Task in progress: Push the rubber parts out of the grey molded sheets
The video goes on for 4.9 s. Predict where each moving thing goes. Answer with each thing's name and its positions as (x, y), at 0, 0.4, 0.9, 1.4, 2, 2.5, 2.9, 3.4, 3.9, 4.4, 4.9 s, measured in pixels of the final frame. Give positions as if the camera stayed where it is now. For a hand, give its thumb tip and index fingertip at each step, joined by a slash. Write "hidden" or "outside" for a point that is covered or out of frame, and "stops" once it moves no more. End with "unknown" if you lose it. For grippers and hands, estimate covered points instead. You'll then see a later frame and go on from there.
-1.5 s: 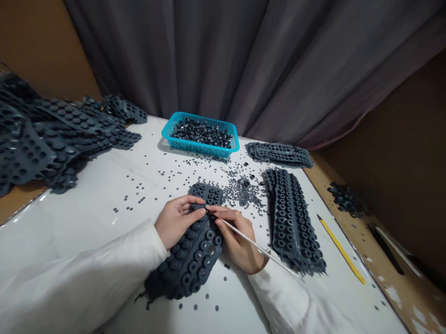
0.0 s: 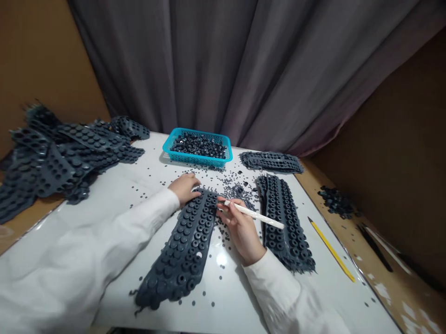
grey molded rubber sheet: (186, 243) (187, 210) stops
white pen-shaped tool: (254, 214) (257, 214) (218, 265) (211, 296) (211, 273) (211, 290) (214, 261) (212, 271) (212, 245) (208, 250) (211, 239)
left hand: (198, 194)/(200, 189) (192, 167)/(193, 165) (178, 321)/(186, 293) (183, 307)/(192, 292) (177, 315)/(192, 293) (181, 321)/(196, 293) (178, 328)/(196, 294) (178, 329)/(196, 294) (177, 321)/(194, 293) (174, 321)/(195, 293) (179, 321)/(196, 293)
right hand: (231, 202)/(231, 205) (234, 202)/(233, 203) (189, 253)/(181, 249) (181, 272)/(171, 268) (185, 255)/(176, 251) (183, 258)/(177, 256) (185, 245)/(181, 241) (183, 248)/(179, 246) (186, 234)/(181, 232) (184, 238)/(181, 236) (185, 227)/(182, 224)

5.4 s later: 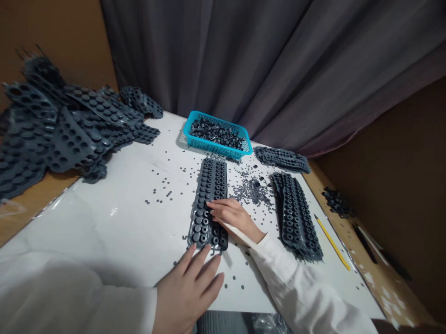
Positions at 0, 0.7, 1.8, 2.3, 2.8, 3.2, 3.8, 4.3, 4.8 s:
white pen-shaped tool: (236, 231) (244, 222) (237, 227) (240, 215) (241, 207) (240, 209) (256, 226) (244, 271) (239, 254)
right hand: (214, 219)/(210, 217) (216, 212)/(213, 210) (216, 208)/(211, 208) (216, 205)/(213, 204) (221, 193)/(217, 193) (216, 199)/(213, 199) (221, 209)/(216, 205) (207, 257)/(202, 251) (212, 234)/(205, 232)

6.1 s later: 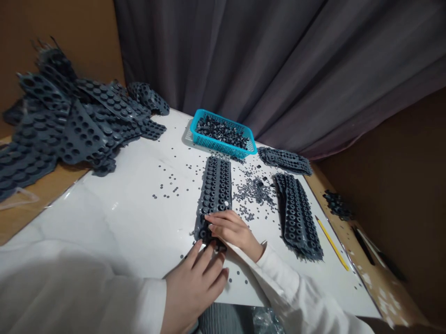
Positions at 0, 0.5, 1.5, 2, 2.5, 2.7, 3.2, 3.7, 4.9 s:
white pen-shaped tool: (242, 256) (253, 239) (240, 228) (247, 229) (242, 236) (246, 237) (248, 224) (246, 220) (240, 223)
right hand: (212, 233)/(207, 230) (222, 223)/(215, 220) (218, 213)/(211, 210) (217, 220)/(212, 217) (214, 223)/(209, 221) (215, 223)/(210, 221) (219, 207)/(213, 205) (217, 212)/(212, 210) (214, 205)/(209, 204)

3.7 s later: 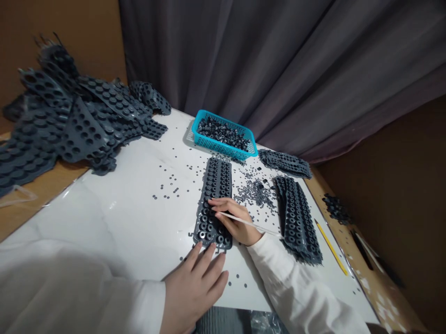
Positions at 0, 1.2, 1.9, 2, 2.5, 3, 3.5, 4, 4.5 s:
white pen-shaped tool: (247, 223) (240, 225) (245, 219) (244, 215) (239, 232) (242, 207) (240, 219) (240, 201) (237, 209)
left hand: (211, 300)/(227, 273) (208, 300)/(227, 273) (208, 297)/(227, 273) (209, 296)/(227, 273) (209, 303)/(227, 273) (210, 295)/(226, 273) (212, 294)/(226, 273) (222, 292)/(227, 272) (222, 284)/(226, 272)
right hand: (217, 214)/(212, 212) (214, 206)/(210, 205) (216, 207)/(213, 206) (216, 207)/(212, 206) (215, 209)/(208, 208) (219, 197)/(216, 194) (215, 201)/(210, 200) (219, 194)/(216, 193) (216, 194)/(209, 193)

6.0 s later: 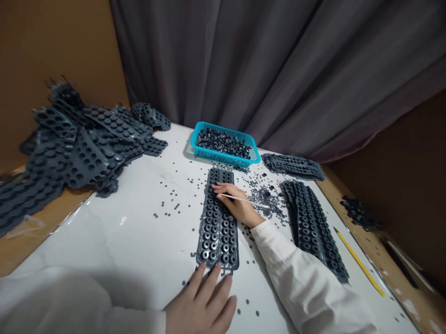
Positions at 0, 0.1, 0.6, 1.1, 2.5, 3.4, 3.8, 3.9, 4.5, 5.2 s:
grey molded rubber sheet: (219, 215) (219, 215) (219, 215) (219, 215) (219, 215) (223, 209) (238, 177) (239, 162) (261, 139) (236, 166)
white pen-shaped tool: (243, 200) (242, 203) (245, 193) (239, 202) (239, 195) (300, 201) (299, 207) (301, 206) (281, 197) (294, 194)
left hand: (229, 310)/(233, 297) (229, 311)/(232, 297) (231, 314)/(233, 297) (232, 314)/(233, 297) (232, 313)/(233, 296) (215, 251)/(218, 261) (258, 165)/(250, 168) (268, 140)/(260, 141) (350, 55)/(333, 45) (205, 131)/(195, 135)
right hand: (218, 196)/(215, 196) (217, 195)/(214, 195) (220, 188)/(217, 188) (218, 187)/(215, 187) (220, 181)/(216, 182) (270, 191)/(267, 194) (274, 194)/(269, 196) (276, 194)/(270, 196) (285, 192)/(267, 189) (291, 187)/(292, 191)

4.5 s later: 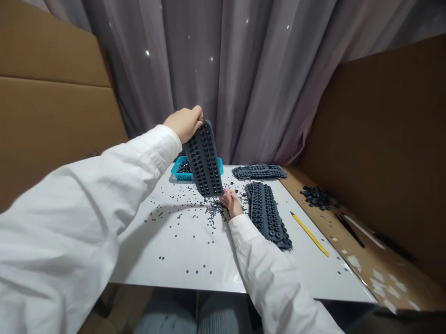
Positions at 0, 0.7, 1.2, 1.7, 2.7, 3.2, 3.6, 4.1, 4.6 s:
grey molded rubber sheet: (204, 160) (198, 180) (197, 195) (196, 194) (186, 184) (198, 212) (194, 218) stops
white pen-shaped tool: (231, 194) (240, 190) (240, 196) (237, 196) (223, 193) (228, 207) (232, 222) (239, 245) (236, 250)
left hand: (201, 124)/(199, 120) (168, 162)/(164, 166) (163, 184)/(161, 188) (163, 184)/(160, 187) (156, 161)/(155, 164) (201, 251)/(194, 254) (197, 257)/(198, 250) (201, 252)/(205, 248) (203, 252)/(202, 252)
right hand: (228, 188)/(223, 191) (234, 185)/(240, 189) (235, 187)/(243, 192) (233, 188)/(239, 194) (215, 186)/(223, 188) (197, 174)/(201, 179) (214, 175)/(211, 179) (213, 247)/(219, 249) (213, 247)/(218, 251)

